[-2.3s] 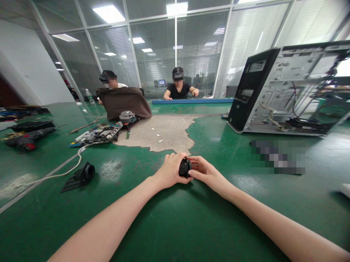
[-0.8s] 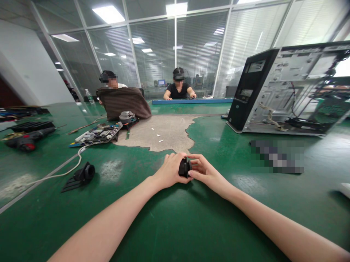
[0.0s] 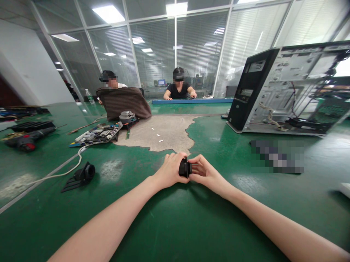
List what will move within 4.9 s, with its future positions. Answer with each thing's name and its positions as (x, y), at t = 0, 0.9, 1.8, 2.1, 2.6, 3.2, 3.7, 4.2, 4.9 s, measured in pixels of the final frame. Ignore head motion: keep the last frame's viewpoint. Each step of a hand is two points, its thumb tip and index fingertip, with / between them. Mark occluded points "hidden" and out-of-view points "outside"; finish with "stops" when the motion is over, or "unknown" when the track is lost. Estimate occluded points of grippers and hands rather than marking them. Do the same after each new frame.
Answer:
left hand: (188, 180)/(188, 160) (191, 179)/(188, 160) (191, 179)/(188, 159) (193, 182)/(189, 159) (198, 187)/(190, 163) (193, 184)/(187, 159) (192, 174)/(188, 160) (188, 163)/(189, 160) (193, 188)/(189, 161)

